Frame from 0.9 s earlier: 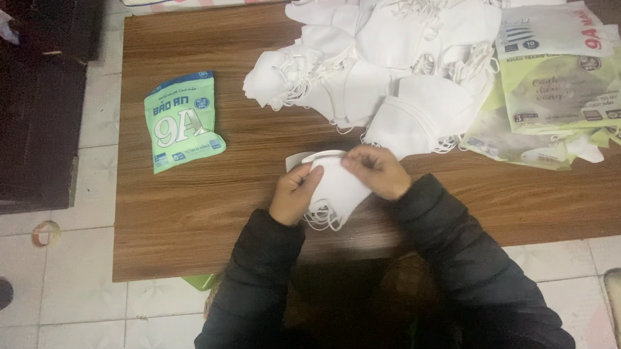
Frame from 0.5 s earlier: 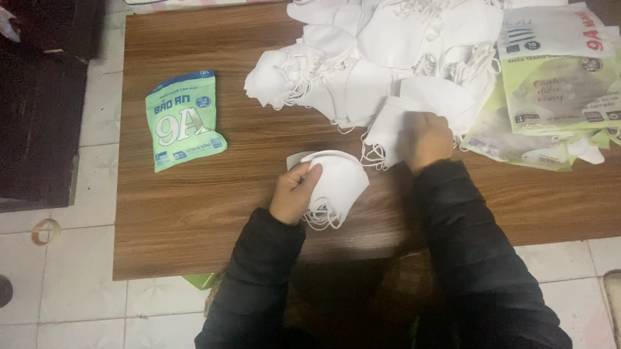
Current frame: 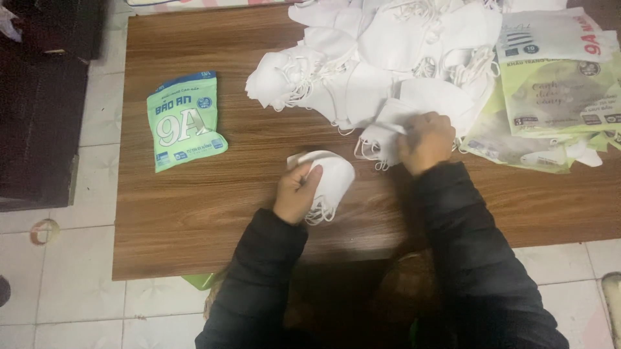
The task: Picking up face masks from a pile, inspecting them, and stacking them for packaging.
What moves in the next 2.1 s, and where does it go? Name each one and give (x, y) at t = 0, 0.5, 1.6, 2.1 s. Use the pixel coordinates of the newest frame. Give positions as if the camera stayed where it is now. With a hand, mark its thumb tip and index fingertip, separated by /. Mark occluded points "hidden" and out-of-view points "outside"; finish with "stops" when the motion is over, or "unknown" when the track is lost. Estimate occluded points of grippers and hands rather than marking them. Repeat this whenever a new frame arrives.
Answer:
white face mask: (390, 139) (379, 169) (347, 195) (344, 187)
left hand: (319, 166)/(325, 164) (307, 156)/(317, 158) (328, 170)/(336, 173) (321, 167)/(328, 167)
right hand: (399, 135)/(409, 126) (366, 146)/(370, 135) (337, 182)/(344, 177) (376, 145)/(380, 133)

